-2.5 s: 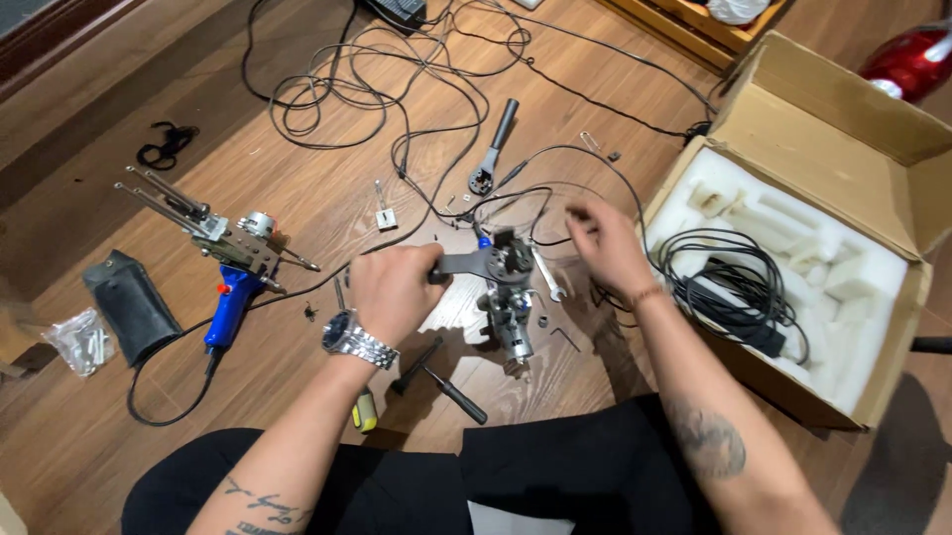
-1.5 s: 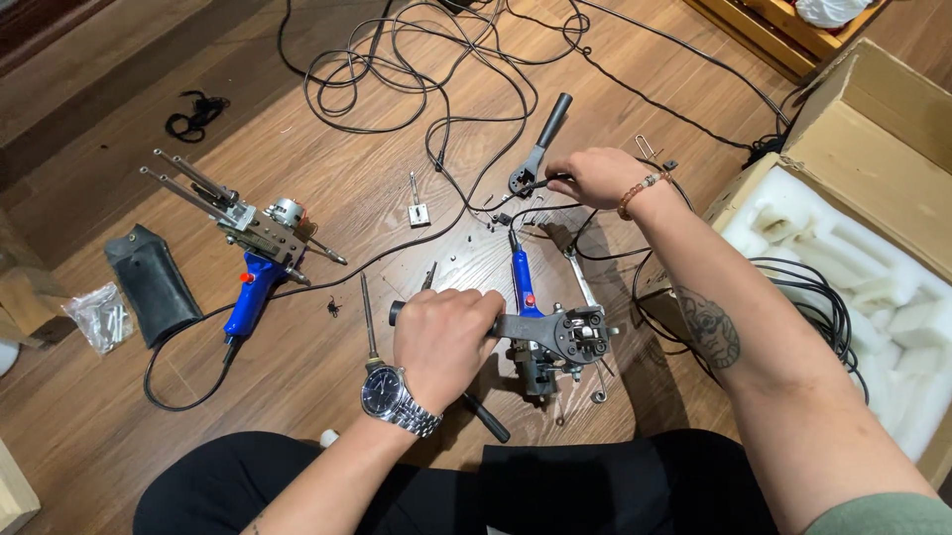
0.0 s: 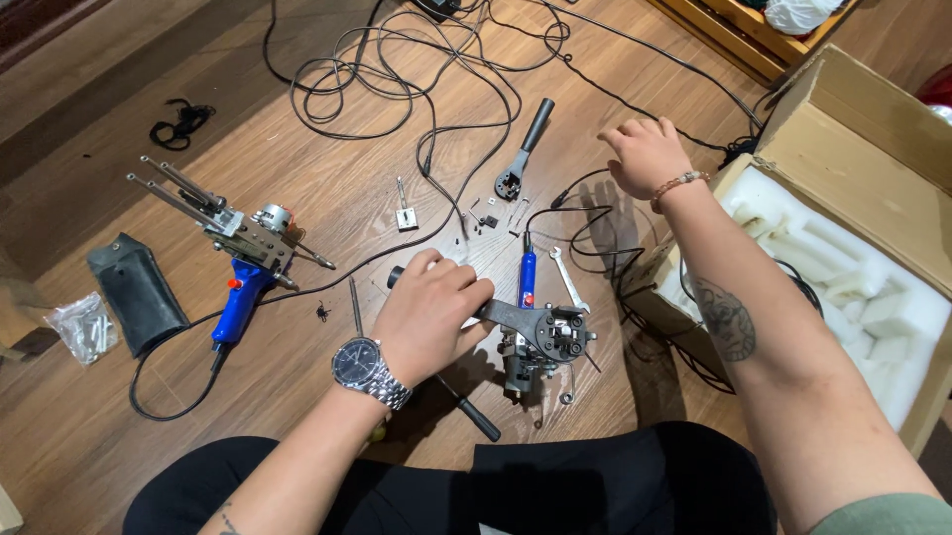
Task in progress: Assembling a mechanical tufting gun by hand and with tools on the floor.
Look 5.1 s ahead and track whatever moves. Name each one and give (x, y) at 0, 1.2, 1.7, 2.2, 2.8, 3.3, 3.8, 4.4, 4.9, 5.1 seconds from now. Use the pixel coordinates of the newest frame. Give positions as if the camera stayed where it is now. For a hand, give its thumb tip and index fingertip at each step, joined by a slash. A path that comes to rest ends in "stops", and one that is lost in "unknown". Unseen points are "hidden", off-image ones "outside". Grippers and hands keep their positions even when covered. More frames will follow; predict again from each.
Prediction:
U-shaped metal presser foot: hidden (633, 164) (634, 173) (522, 186) (571, 239) (601, 296) (598, 312) (571, 337) (571, 350) (571, 349)
black power adapter cable: (607, 172) (631, 195) stops
left hand: (491, 324)/(483, 301) (393, 274)/(384, 241) (377, 267)/(369, 247) (465, 245)/(482, 205) (552, 281)/(552, 267) (565, 281)/(566, 266) (500, 291)/(498, 274) (517, 299)/(519, 286) (525, 307)/(526, 293) (531, 308)/(533, 294)
right hand: (608, 166)/(605, 138) (638, 175)/(638, 169) (640, 174)/(635, 167) (541, 212)/(545, 173) (569, 283)/(580, 255) (592, 310)/(601, 283) (614, 321)/(596, 284) (581, 321)/(557, 302) (581, 334)/(550, 312) (586, 334)/(553, 306)

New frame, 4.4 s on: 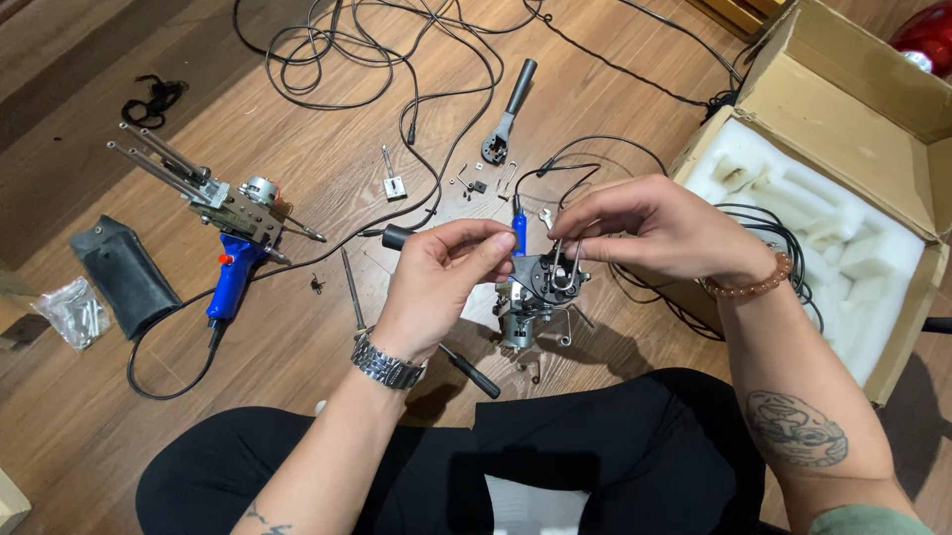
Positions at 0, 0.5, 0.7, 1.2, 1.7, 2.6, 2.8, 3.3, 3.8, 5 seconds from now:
left hand: (510, 238)/(511, 229) (518, 246)/(519, 235) (525, 247)/(526, 236) (535, 229)/(545, 215) (554, 246)/(562, 217) (549, 262)/(573, 227) (550, 260)/(571, 224) (551, 261)/(573, 234) (553, 262)/(571, 235) (557, 259)/(562, 234)
right hand: (574, 254)/(550, 236) (575, 266)/(543, 246) (579, 265)/(547, 241) (583, 263)/(560, 231) (585, 262)/(573, 242) (582, 260)/(572, 243) (581, 259)/(573, 244) (583, 262)/(577, 239) (580, 263)/(580, 231) (565, 233)/(554, 233)

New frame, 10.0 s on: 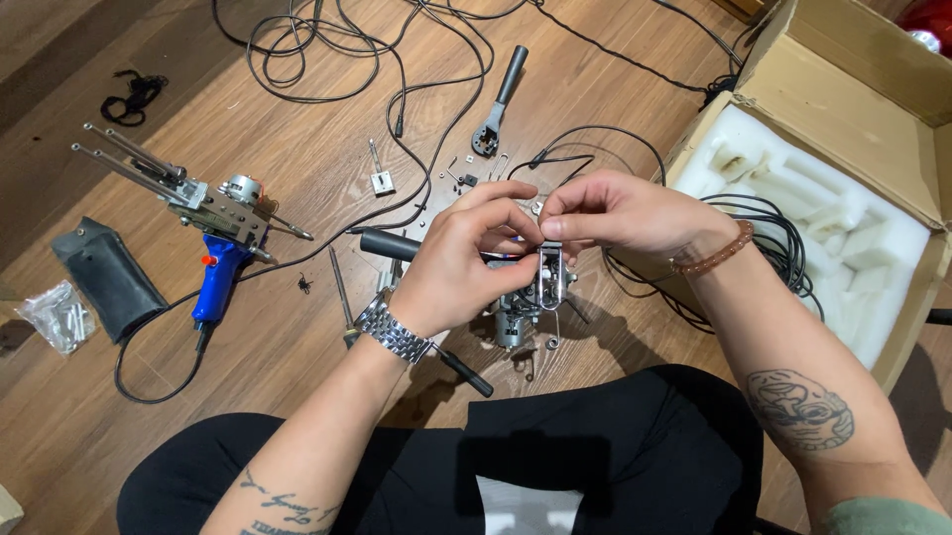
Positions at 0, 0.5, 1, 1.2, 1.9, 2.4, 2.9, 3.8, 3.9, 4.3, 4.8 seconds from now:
right hand: (548, 230)/(540, 236) (554, 231)/(545, 239) (553, 234)/(543, 237) (548, 229)/(538, 239) (556, 240)/(548, 234) (563, 244)/(550, 229) (564, 257)/(558, 240) (567, 270)/(565, 248) (568, 268)/(565, 249) stops

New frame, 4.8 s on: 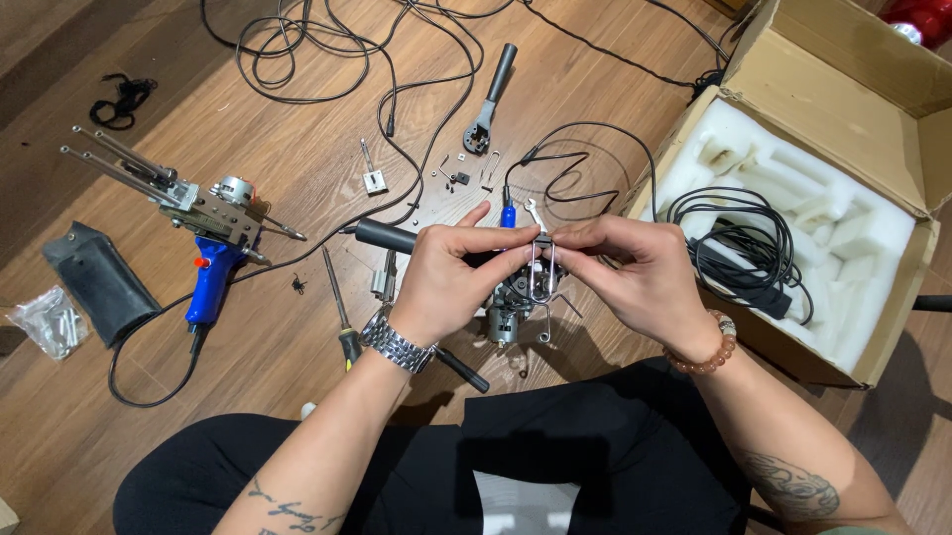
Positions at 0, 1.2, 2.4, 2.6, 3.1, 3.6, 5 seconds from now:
L-shaped hex key: (570, 303) (570, 303) (570, 303) (570, 303) (561, 299) (580, 217) (553, 219)
right hand: (561, 255)/(558, 243) (559, 258)/(555, 235) (544, 229)/(531, 238) (541, 232)/(536, 245) (561, 311)/(569, 299) (586, 236)/(577, 237) (563, 217)/(550, 230)

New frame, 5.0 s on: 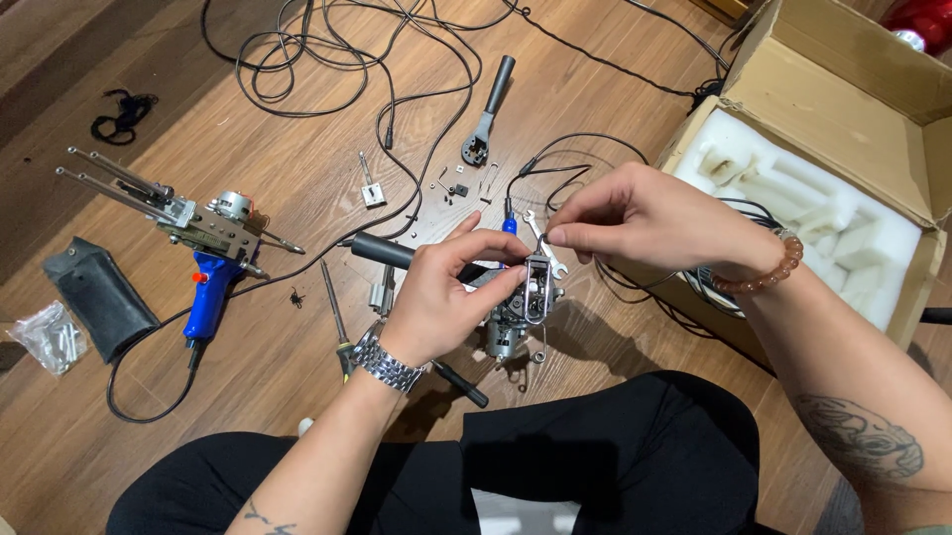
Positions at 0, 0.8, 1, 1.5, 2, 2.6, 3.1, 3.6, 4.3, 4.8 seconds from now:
tufting gun with blue grip and black side handle: (512, 305) (512, 305) (512, 305) (512, 305) (514, 302) (514, 292) (516, 288) stops
L-shaped hex key: (544, 239) (556, 234) (567, 233) (576, 237) (573, 237) (570, 244) (575, 241) (586, 243) stops
left hand: (523, 273)/(527, 254) (523, 274)/(529, 252) (524, 276)/(525, 255) (525, 276)/(529, 263) (593, 313)/(527, 271) (564, 280)/(538, 272) (562, 279)/(542, 273) (571, 267)/(550, 255) stops
right hand: (555, 237)/(543, 250) (570, 239)/(553, 244) (591, 260)/(540, 230) (592, 241)/(559, 238) (593, 235)/(557, 226) (599, 244)/(562, 229) (602, 236)/(561, 226) (625, 231)/(569, 226) (624, 242)/(576, 224) (620, 244)/(566, 220)

